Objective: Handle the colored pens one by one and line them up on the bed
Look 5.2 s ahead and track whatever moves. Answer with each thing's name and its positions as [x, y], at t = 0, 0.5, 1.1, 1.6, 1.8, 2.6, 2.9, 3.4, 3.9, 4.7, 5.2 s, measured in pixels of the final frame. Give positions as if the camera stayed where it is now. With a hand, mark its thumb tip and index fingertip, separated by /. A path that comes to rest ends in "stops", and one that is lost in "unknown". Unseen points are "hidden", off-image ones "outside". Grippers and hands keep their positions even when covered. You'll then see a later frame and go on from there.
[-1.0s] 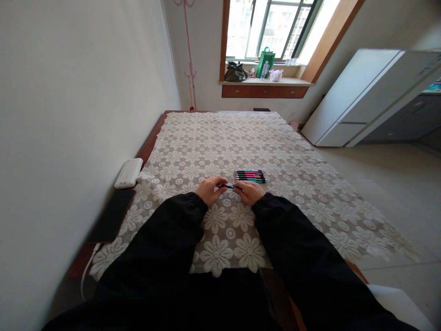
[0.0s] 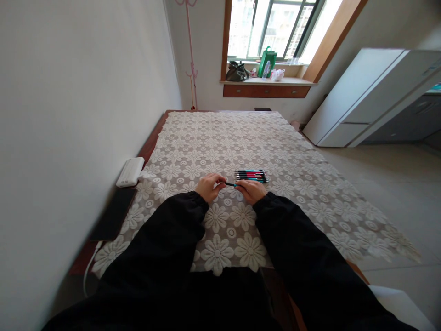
left hand: [225, 185]/[225, 185] [227, 186]/[225, 180] [225, 184]/[224, 185] [219, 177]/[217, 186] [220, 176]/[216, 187] [221, 178]/[220, 179] [224, 182]/[222, 182] [223, 182]/[221, 181] [162, 196]/[165, 182] [128, 207]/[110, 198] [127, 208]/[106, 198]
right hand: [235, 187]/[234, 187] [235, 188]/[233, 187] [234, 188]/[234, 188] [235, 186]/[235, 183] [236, 185]/[236, 183] [251, 175]/[240, 175] [252, 176]/[244, 179] [239, 183]/[235, 181] [242, 180]/[239, 179] stops

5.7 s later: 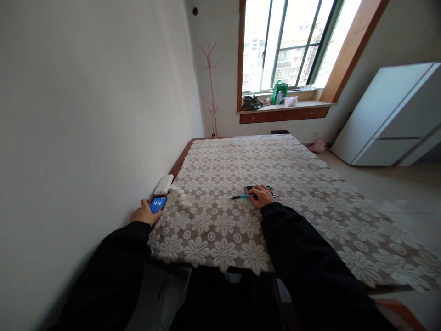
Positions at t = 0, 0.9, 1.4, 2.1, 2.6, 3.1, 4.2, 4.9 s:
teal pen with black grip: [243, 196] [256, 200] stops
left hand: [160, 210]/[149, 202] [244, 197]/[244, 191] [243, 199]/[243, 192] [249, 199]/[243, 186] [248, 197]/[244, 185] [249, 197]/[243, 185] stops
right hand: [250, 196]/[248, 195] [262, 199]/[260, 197] [266, 197]/[264, 193] unknown

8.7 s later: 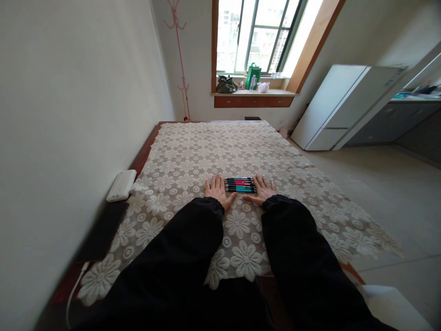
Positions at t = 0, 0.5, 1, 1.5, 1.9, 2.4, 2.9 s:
teal pen with black grip: [241, 191] [241, 191] [241, 192] [241, 190] [233, 186] [193, 184] [186, 192]
bunch of colored pens: [240, 184] [240, 184] [240, 183] [240, 183] [232, 178] [192, 177] [185, 185]

